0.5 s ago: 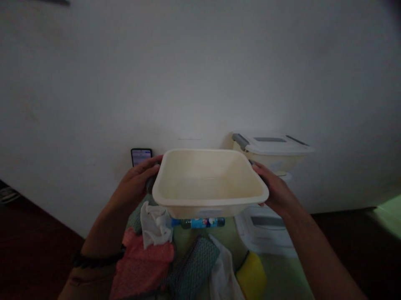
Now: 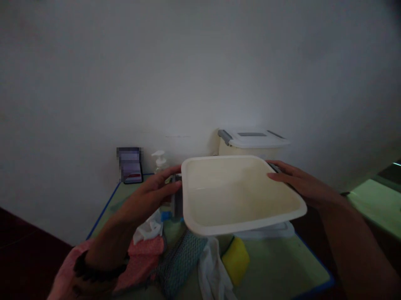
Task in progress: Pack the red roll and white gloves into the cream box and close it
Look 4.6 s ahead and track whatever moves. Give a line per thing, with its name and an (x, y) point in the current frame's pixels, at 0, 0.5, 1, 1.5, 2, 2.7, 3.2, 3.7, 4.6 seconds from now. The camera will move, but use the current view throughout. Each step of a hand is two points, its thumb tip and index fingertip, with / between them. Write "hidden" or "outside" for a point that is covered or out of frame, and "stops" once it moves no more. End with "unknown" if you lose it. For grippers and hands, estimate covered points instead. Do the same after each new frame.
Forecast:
open cream plastic box: (238, 194) (262, 206) stops
clear bottle with blue cap and label: (168, 216) (168, 216) (168, 216) (168, 216) (168, 216) (183, 213) (167, 181) (172, 214) (237, 192)
yellow sponge: (236, 260) (236, 260) (236, 260) (236, 264) (172, 186) (155, 202) stops
white glove: (213, 271) (213, 271) (213, 271) (215, 283) (156, 209) (143, 223) (149, 221) stops
left hand: (185, 185)/(189, 169) (226, 199)/(225, 186) (214, 213)/(218, 211) (222, 275)/(232, 267) (164, 194)/(168, 187) (151, 214)/(158, 196) (155, 180)/(164, 173) (162, 169)/(160, 183) (219, 193)/(212, 184)
right hand: (265, 175)/(259, 166) (285, 183)/(276, 184) (281, 179)/(277, 175) (250, 195)/(244, 189) (214, 191)/(210, 183) (185, 220)/(179, 210) (166, 197)/(171, 178) (160, 220)/(165, 214) (225, 188)/(227, 185)

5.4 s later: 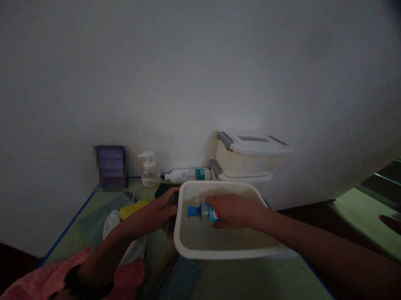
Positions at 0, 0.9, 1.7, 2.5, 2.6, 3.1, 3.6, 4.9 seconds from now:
open cream plastic box: (226, 222) (229, 223) (229, 221) (237, 222) (244, 223) (264, 218) (263, 218) (256, 231)
clear bottle with blue cap and label: (213, 212) (211, 213) (253, 226) stops
white glove: (132, 243) (132, 243) (132, 243) (132, 243) (132, 243) (132, 243) (132, 243) (139, 249)
left hand: (183, 208)/(189, 193) (185, 214)/(190, 198) (182, 210)/(187, 196) (191, 190)/(194, 195) (195, 192)/(198, 197) (223, 198)/(223, 196) (203, 218)/(202, 209) (135, 237)/(148, 199)
right hand: (216, 228)/(208, 208) (216, 221)/(211, 209) (245, 199)/(245, 200) (271, 199)/(261, 187) (278, 199)/(267, 186) (290, 197)/(278, 187) (285, 195)/(280, 193) (168, 229)/(180, 201)

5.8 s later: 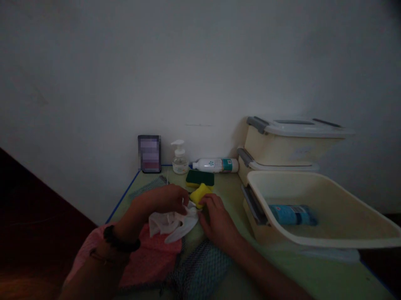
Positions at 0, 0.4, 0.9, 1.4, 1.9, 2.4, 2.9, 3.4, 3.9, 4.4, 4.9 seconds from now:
white glove: (180, 223) (179, 209) (174, 216) (165, 225) stops
teal textured cloth: (202, 269) (202, 269) (200, 269) (202, 226) (197, 215) (196, 209) (193, 204) (182, 220) (169, 201) (156, 218) (174, 199)
left hand: (184, 215)/(185, 210) (190, 182)/(185, 187) (181, 194)/(178, 198) (185, 183)/(184, 191) (186, 200)/(186, 202) (191, 192)/(184, 196) (194, 179)/(192, 181) (196, 193)/(192, 197) (162, 144)/(161, 148) (175, 151)/(173, 152) (149, 132)/(143, 135)
right hand: (201, 213)/(198, 206) (201, 209)/(200, 198) (194, 284)/(194, 261) (201, 210)/(199, 215) (205, 206)/(207, 209) (204, 206)/(205, 205) (213, 204)/(213, 195) (200, 221)/(199, 202) (194, 249)/(199, 247) (222, 158)/(198, 150) (203, 212)/(207, 195)

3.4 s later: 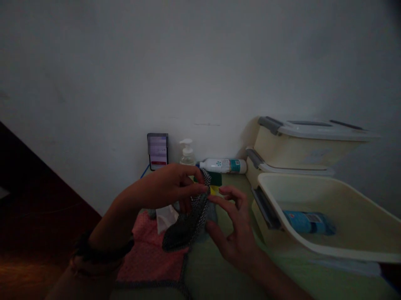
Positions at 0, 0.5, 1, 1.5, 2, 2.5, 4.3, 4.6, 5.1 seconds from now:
teal textured cloth: (190, 218) (177, 199) (163, 215) (182, 195) (225, 191) (222, 184) (220, 175) (229, 174) (229, 168)
left hand: (207, 192)/(203, 196) (173, 142)/(172, 146) (189, 149)/(186, 150) (163, 129)/(157, 133) (176, 146)/(174, 149) (173, 136)/(174, 138) (168, 124)/(163, 140) (167, 123)/(168, 137) (169, 131)/(170, 139)
right hand: (210, 221)/(209, 201) (205, 248)/(209, 247) (238, 157)/(210, 148) (216, 211)/(220, 195) (286, 148)/(278, 155) (270, 164)/(268, 172) (309, 133)/(283, 146) (318, 126)/(295, 149) (314, 128)/(293, 146)

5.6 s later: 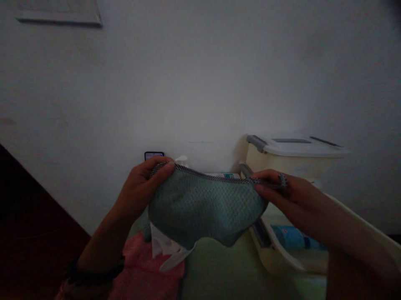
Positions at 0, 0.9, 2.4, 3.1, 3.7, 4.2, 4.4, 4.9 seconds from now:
teal textured cloth: (207, 207) (213, 211) (233, 193) (214, 190) (209, 192) (218, 191) (218, 188) (215, 185)
left hand: (176, 165)/(175, 167) (164, 161)/(162, 157) (168, 164)/(168, 153) (169, 170)/(170, 164) (159, 158)/(157, 151) (164, 159)/(168, 156) (166, 168)/(167, 160) (170, 176)/(168, 164)
right hand: (254, 186)/(248, 187) (264, 176)/(258, 179) (292, 154)/(291, 146) (276, 161)/(271, 149) (265, 170)/(257, 148) (280, 159)/(279, 141) (269, 176)/(271, 143) (263, 177)/(259, 157)

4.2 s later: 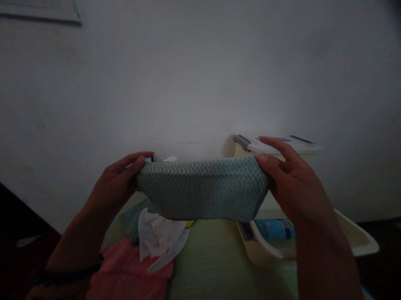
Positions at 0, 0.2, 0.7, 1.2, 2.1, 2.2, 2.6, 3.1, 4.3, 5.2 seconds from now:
teal textured cloth: (202, 189) (202, 186) (199, 184) (200, 182) (189, 244) (191, 243) (205, 236) (211, 222) (196, 233) (195, 235)
left hand: (149, 160)/(153, 157) (151, 169)/(152, 161) (155, 177)/(154, 165) (153, 172)/(154, 177) (198, 205)/(197, 202) (195, 205)/(195, 200) (192, 213)/(195, 203) (180, 214)/(182, 198) (178, 195)/(181, 192) (187, 192)/(178, 187)
right hand: (257, 156)/(257, 140) (247, 173)/(250, 142) (243, 173)/(240, 156) (244, 173)/(242, 173) (199, 215)/(199, 212) (205, 212)/(204, 211) (208, 211)/(206, 207) (230, 190)/(227, 186) (227, 197)/(232, 202) (204, 202)/(206, 190)

